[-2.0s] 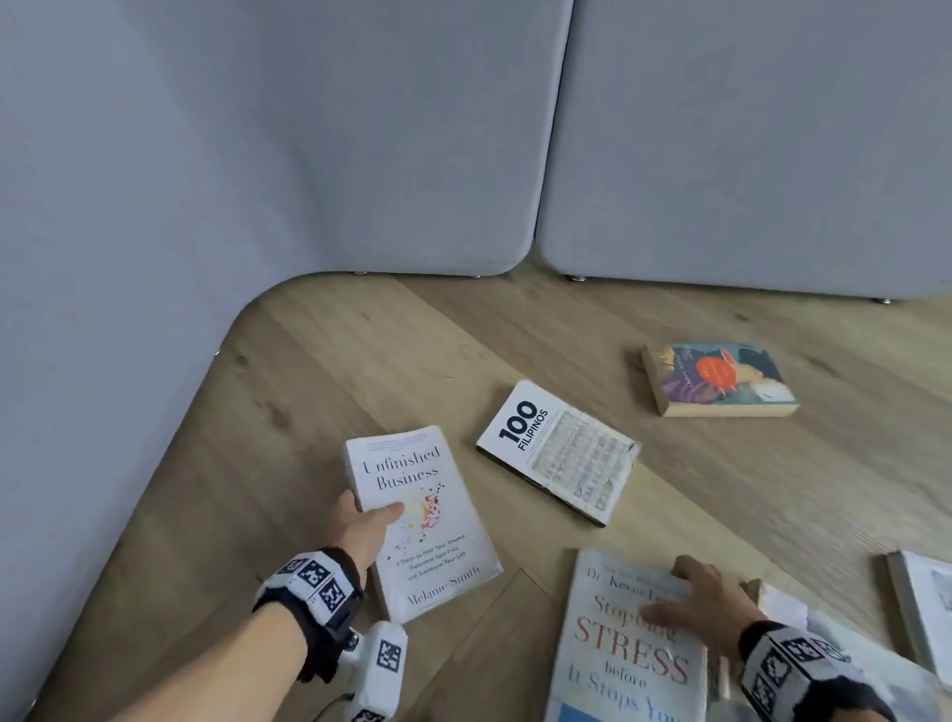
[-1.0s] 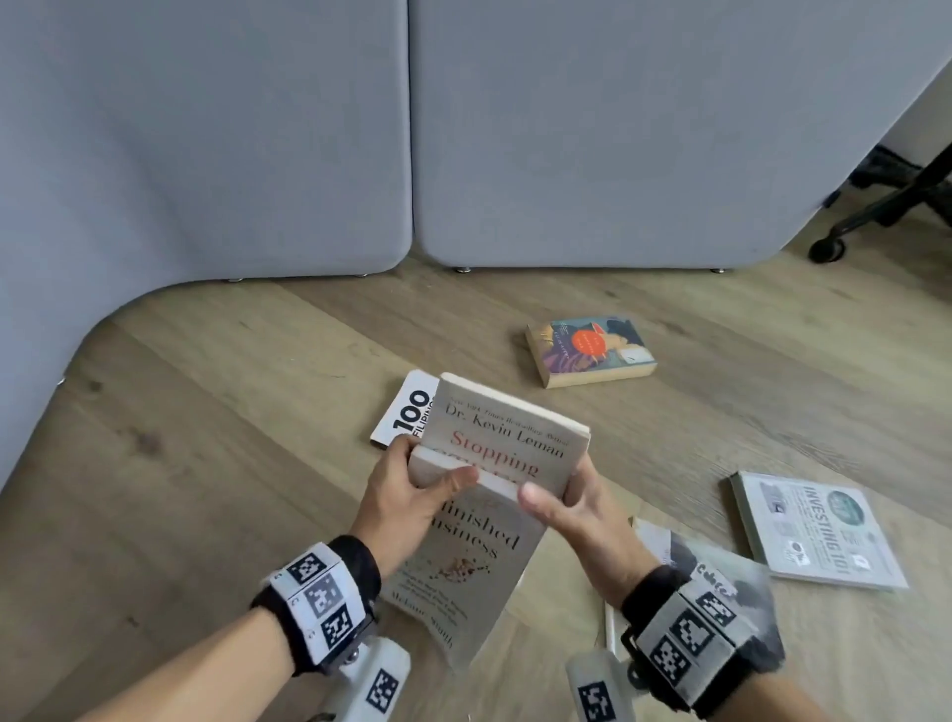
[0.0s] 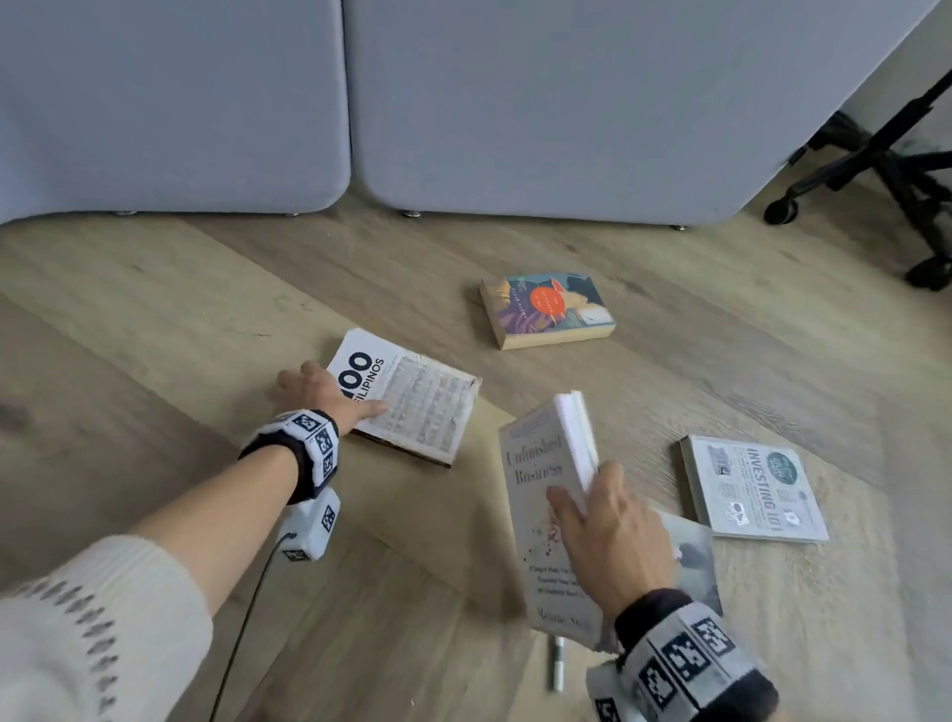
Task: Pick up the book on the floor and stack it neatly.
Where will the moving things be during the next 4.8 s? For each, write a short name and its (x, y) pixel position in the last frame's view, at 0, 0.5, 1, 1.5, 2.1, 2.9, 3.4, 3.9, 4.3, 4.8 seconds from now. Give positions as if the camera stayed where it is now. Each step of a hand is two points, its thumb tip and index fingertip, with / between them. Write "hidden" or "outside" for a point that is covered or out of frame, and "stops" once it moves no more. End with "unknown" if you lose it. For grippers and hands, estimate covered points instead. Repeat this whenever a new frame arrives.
white Unfinished Business book: (547, 521) (555, 542) (582, 450) (518, 408) hidden hidden hidden hidden hidden hidden
Stopping Stress book: (585, 432) (588, 449) (595, 628) (527, 378) hidden hidden hidden hidden hidden hidden
100 Filipinos book: (405, 396) (417, 384) (489, 489) (512, 468) (483, 501) (440, 452) (422, 428) (422, 428) (382, 451) (382, 451)
colorful paperback with orange circle: (547, 307) (547, 307) (547, 307) (547, 307) (547, 307) (547, 307) (549, 307) (559, 301) (451, 400) (462, 469)
white pen: (558, 662) (558, 662) (558, 662) (558, 662) (589, 531) (611, 434) (592, 295) (620, 284) (523, 293) (500, 400)
left hand: (393, 409)/(315, 384) (382, 376)/(351, 364) (464, 368)/(462, 384) (524, 467)/(476, 377) (486, 468)/(454, 461) (434, 413)/(395, 434) (413, 393)/(390, 413) (413, 387)/(385, 421) (347, 352)/(380, 386) (456, 417)/(459, 428)
right hand: (554, 484)/(588, 500) (567, 503)/(593, 497) (589, 455)/(567, 449) (509, 484)/(539, 426) (563, 499)/(575, 491) (592, 461)/(603, 470) (552, 312)/(605, 328) (589, 308)/(608, 318) (500, 305)/(502, 323) (471, 416)/(506, 429)

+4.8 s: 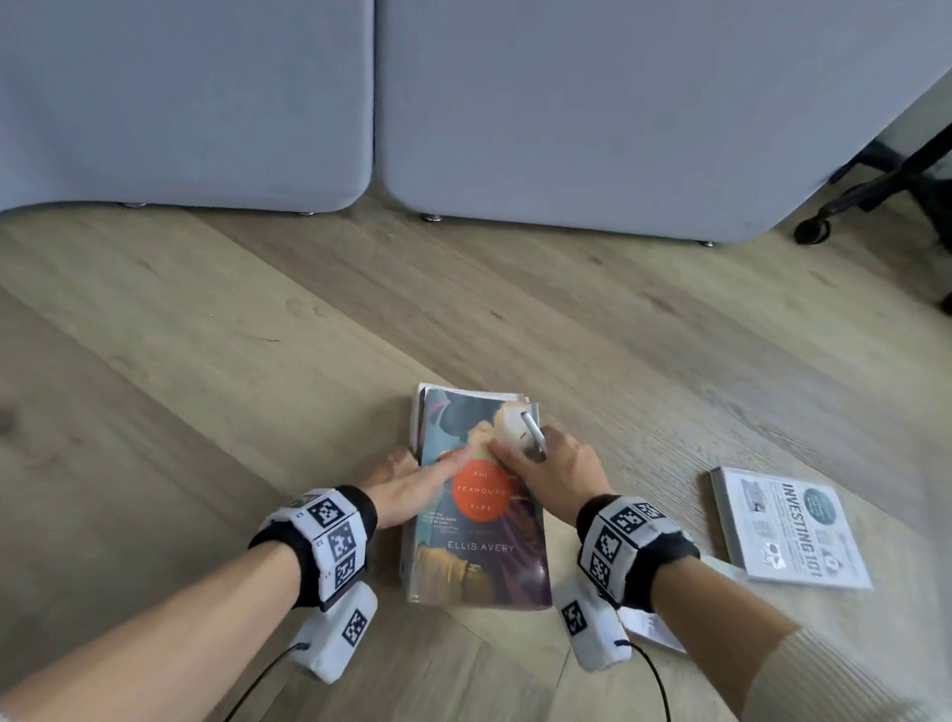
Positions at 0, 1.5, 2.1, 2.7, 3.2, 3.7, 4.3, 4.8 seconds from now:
100 Filipinos book: (431, 392) (381, 374) (520, 487) (515, 477) (512, 468) (509, 468) (502, 477) (490, 397)
colorful paperback with orange circle: (480, 499) (515, 493) (448, 425) (448, 425) (448, 425) (448, 425) (448, 425) hidden
Investing 101 book: (791, 527) (791, 527) (791, 527) (791, 527) (782, 525) (774, 530) (651, 440) (519, 501)
white pen: (533, 432) (579, 489) (823, 580) (844, 570) (847, 547) (870, 574) (825, 349) (584, 482)
left hand: (478, 443)/(477, 453) (326, 367)/(344, 383) (481, 486)/(448, 472) (482, 478)/(454, 467) (476, 462)/(447, 437) (478, 461)/(447, 443) (472, 453)/(507, 465) (514, 509)/(489, 496)
right hand: (492, 442)/(527, 456) (530, 482)/(557, 482) (738, 563)/(786, 586) (768, 538)/(795, 586) (768, 560)/(828, 583) (806, 567)/(838, 595) (734, 334)/(724, 331) (552, 459)/(571, 504)

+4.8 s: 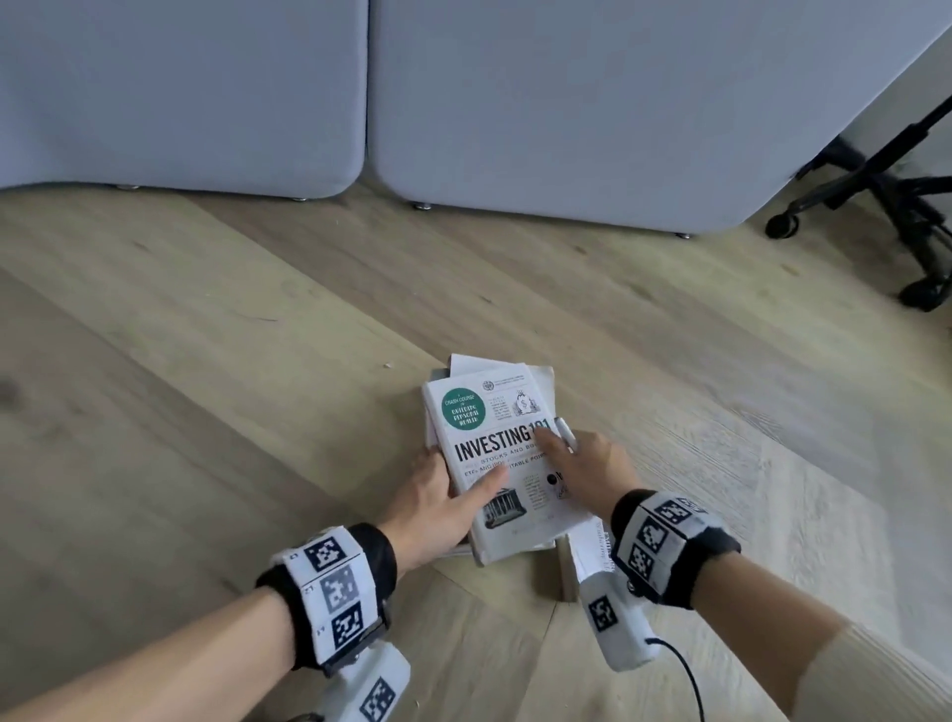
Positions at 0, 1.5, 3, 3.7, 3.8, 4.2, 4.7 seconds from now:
Investing 101 book: (506, 459) (512, 449) (415, 339) hidden hidden hidden hidden
gray Wuthering Heights book with label: (586, 557) (695, 419) (487, 420) hidden hidden hidden hidden
white pen: (565, 435) (760, 302) (592, 416) hidden hidden hidden hidden
left hand: (501, 467)/(478, 459) (469, 401)/(434, 421) (493, 336)/(445, 354) unknown
right hand: (536, 426)/(553, 468) (715, 363)/(699, 343) (523, 383)/(543, 410) unknown

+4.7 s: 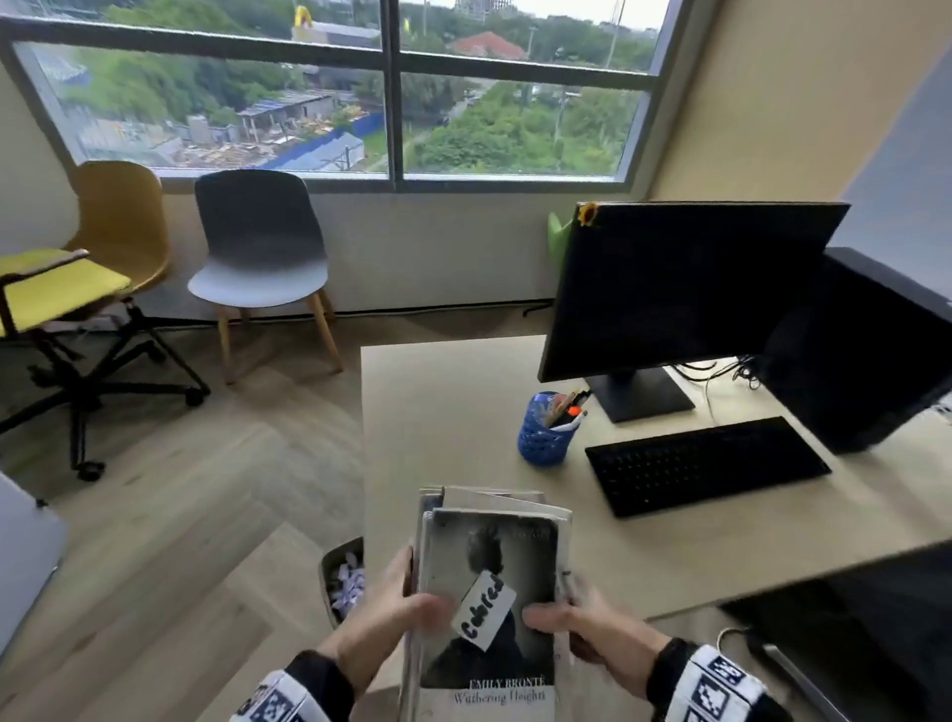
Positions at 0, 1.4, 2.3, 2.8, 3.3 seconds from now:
gray Wuthering Heights book with label: (488, 625) (547, 523) (541, 516) (544, 516) (602, 498)
white pen: hidden hidden (591, 374) (573, 416) (573, 416)
left hand: (460, 616)/(456, 546) (525, 462)/(526, 517) (514, 466)/(514, 510) (516, 465)/(517, 505) (575, 447)/(568, 488)
right hand: (533, 652)/(522, 600) (572, 474)/(562, 504) (587, 363)/(590, 376) (595, 465)/(597, 494) (621, 472)/(604, 502)

